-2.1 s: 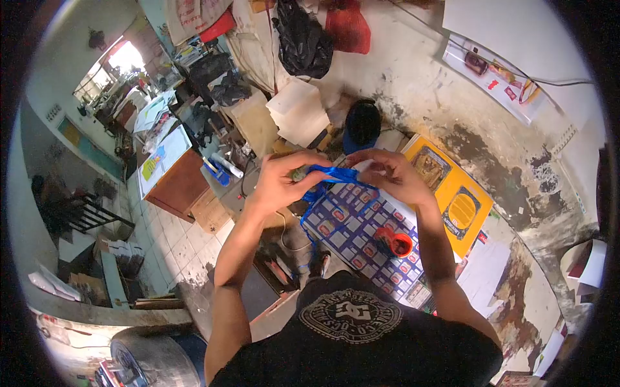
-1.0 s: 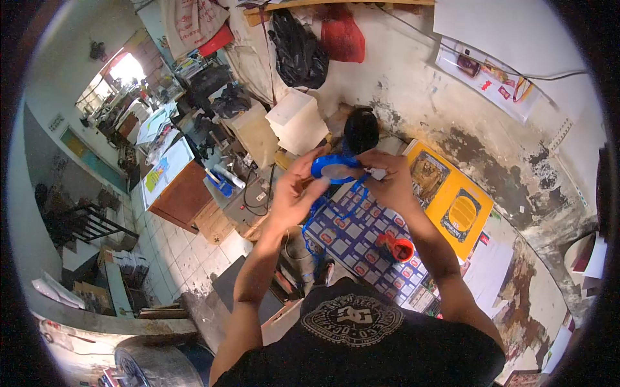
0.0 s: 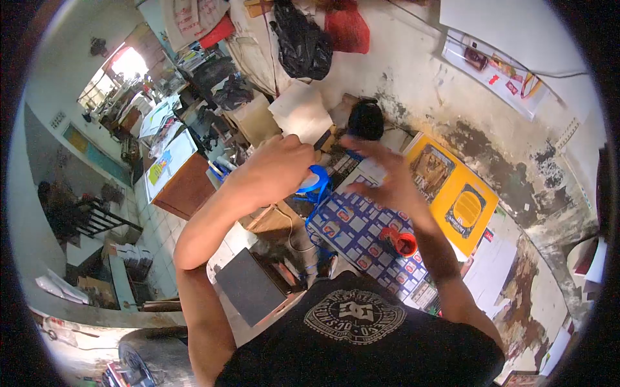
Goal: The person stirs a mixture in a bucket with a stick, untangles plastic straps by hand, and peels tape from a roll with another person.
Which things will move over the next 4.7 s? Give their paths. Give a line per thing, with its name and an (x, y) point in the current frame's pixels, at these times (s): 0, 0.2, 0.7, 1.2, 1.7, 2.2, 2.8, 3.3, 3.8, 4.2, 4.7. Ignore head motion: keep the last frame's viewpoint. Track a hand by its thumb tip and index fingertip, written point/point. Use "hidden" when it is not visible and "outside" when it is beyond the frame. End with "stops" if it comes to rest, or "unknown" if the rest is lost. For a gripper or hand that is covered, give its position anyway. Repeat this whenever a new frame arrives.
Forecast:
blue ribbon spool: (311, 180) (325, 181) (351, 184) (328, 203) (330, 208) (351, 191) (349, 209) (354, 216) (353, 196) (349, 227) (345, 208)
left hand: (306, 175)/(306, 163) (320, 175)/(325, 161) (335, 183)/(335, 174) (321, 201)/(325, 191) (323, 211)/(327, 202) (336, 191)/(335, 180) (336, 208)/(336, 201) (338, 217)/(338, 214) (337, 209)/(339, 208) (340, 224)/(337, 222) (339, 212)/(341, 208)
right hand: (352, 179)/(351, 146) (338, 173)/(337, 156) (361, 174)/(362, 164) (360, 198)/(354, 172) (345, 210)/(338, 202) (363, 186)/(366, 176) (355, 197)/(355, 187) (362, 206)/(359, 200) (365, 196)/(369, 184) (356, 217)/(351, 206) (356, 204)/(356, 193)

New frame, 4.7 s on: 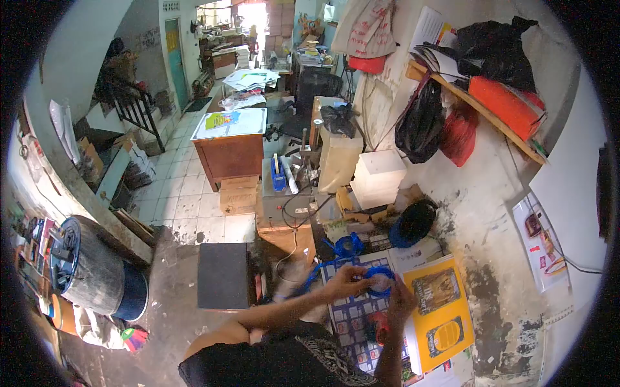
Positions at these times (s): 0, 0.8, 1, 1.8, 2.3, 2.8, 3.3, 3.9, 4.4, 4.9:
blue ribbon spool: (379, 282) (372, 290) (371, 286) (367, 288) (374, 280) (370, 291) (380, 279) (350, 330) (357, 334) (318, 319)
left hand: (374, 282)/(374, 279) (368, 284)/(366, 280) (367, 281)/(366, 278) (362, 281)/(363, 275) (363, 273)/(362, 272) (368, 283)/(368, 276) (372, 278)/(372, 281) (345, 330)/(343, 322) (350, 335)/(350, 328) (308, 332)/(310, 330)
right hand: (390, 284)/(395, 275) (384, 289)/(386, 279) (384, 289)/(386, 277) (379, 284)/(380, 276) (384, 288)/(388, 283) (381, 293)/(385, 287) (391, 285)/(394, 283) (359, 331)/(359, 325) (366, 330)/(369, 325) (333, 322)/(336, 316)

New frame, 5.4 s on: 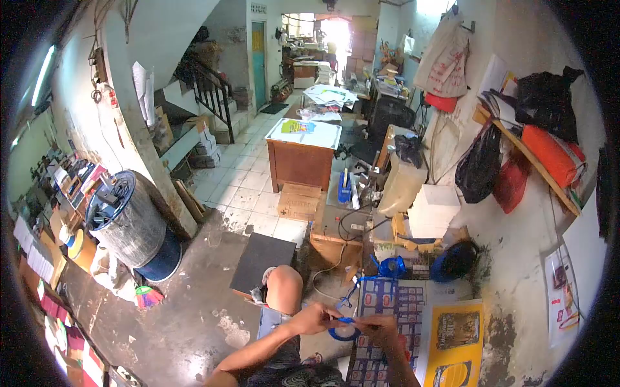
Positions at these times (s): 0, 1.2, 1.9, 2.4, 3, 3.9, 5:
blue ribbon spool: (345, 329) (348, 321) (363, 321) (342, 311) (328, 315) (346, 314) (334, 308)
left hand: (341, 324)/(344, 317) (342, 321)/(343, 315) (363, 318)/(361, 313) (336, 308)/(337, 307) (321, 314)/(324, 309) (336, 315)/(339, 314) (325, 310)/(327, 303)
right hand: (357, 326)/(358, 320) (360, 326)/(364, 318) (370, 325)/(372, 320) (351, 316)/(353, 313) (338, 315)/(337, 308) (355, 313)/(359, 307) (340, 326)/(347, 315)

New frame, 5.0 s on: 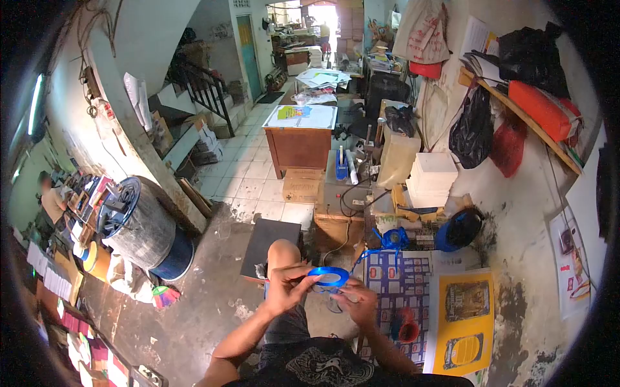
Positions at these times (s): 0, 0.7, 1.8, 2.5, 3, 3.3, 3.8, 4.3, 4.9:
blue ribbon spool: (328, 278) (321, 298) (331, 254) (338, 275) (332, 304) (324, 308) (319, 299) (321, 301) (325, 298)
left hand: (316, 278)/(318, 271) (315, 299)/(318, 290) (319, 257)/(325, 257) (330, 274)/(331, 279) (324, 299)/(326, 292) (319, 303)/(321, 295) (315, 297)/(317, 289) stops
right hand: (338, 297)/(344, 286) (337, 302)/(337, 291) (342, 264)/(351, 249) (349, 280)/(356, 269) (341, 297)/(338, 290) (339, 299)/(336, 293) (336, 298)/(337, 289) stops

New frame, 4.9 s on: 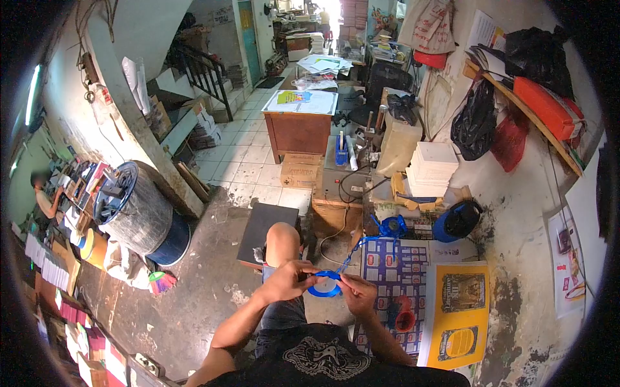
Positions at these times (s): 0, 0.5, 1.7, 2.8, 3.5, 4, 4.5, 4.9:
blue ribbon spool: (325, 283) (337, 277) (339, 269) (321, 294) (334, 287) (326, 285) (325, 273) (330, 262)
left hand: (318, 282)/(321, 275) (325, 275)/(330, 276) (319, 269)/(323, 265) (315, 292)/(319, 287) (314, 287)/(317, 278) (321, 278)/(324, 268) (317, 265)/(318, 263) (314, 260)/(316, 261)
right hand: (339, 284)/(340, 276) (348, 276)/(354, 265) (354, 274)/(356, 266) (340, 286)/(339, 281) (351, 276)/(352, 268) (336, 280)/(336, 271) (339, 274)/(342, 264) (342, 269)/(346, 261)

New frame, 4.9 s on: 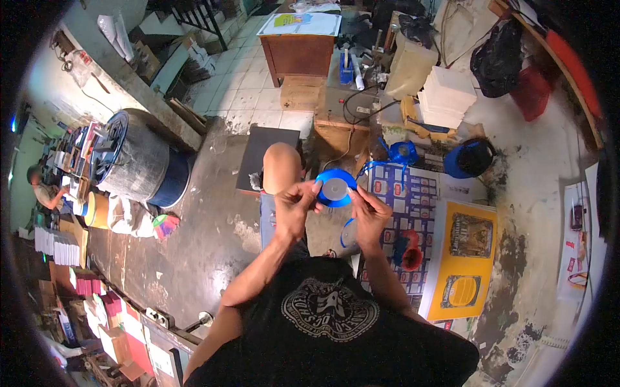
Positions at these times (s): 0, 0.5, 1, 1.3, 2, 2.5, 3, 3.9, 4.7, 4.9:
blue ribbon spool: (335, 189) (334, 212) (342, 195) (341, 200) (335, 220) (337, 199) (336, 223) (340, 214) (343, 201) (334, 201)
left hand: (316, 186)/(319, 187) (326, 205)/(326, 199) (326, 191)/(330, 191) (328, 201)/(332, 202) (323, 210)/(327, 209) (318, 200)/(322, 199) (319, 211)/(325, 205) (326, 211)/(326, 208) (326, 194)/(329, 195) (319, 196)/(320, 192)
right hand: (350, 197)/(354, 188) (346, 206)/(347, 196) (355, 197)/(361, 185) (355, 197)/(357, 186) (349, 215)/(349, 204) (351, 204)/(357, 193) (349, 216)/(347, 207) (354, 208)/(355, 199) (354, 203)/(361, 188) (358, 209)/(370, 186)

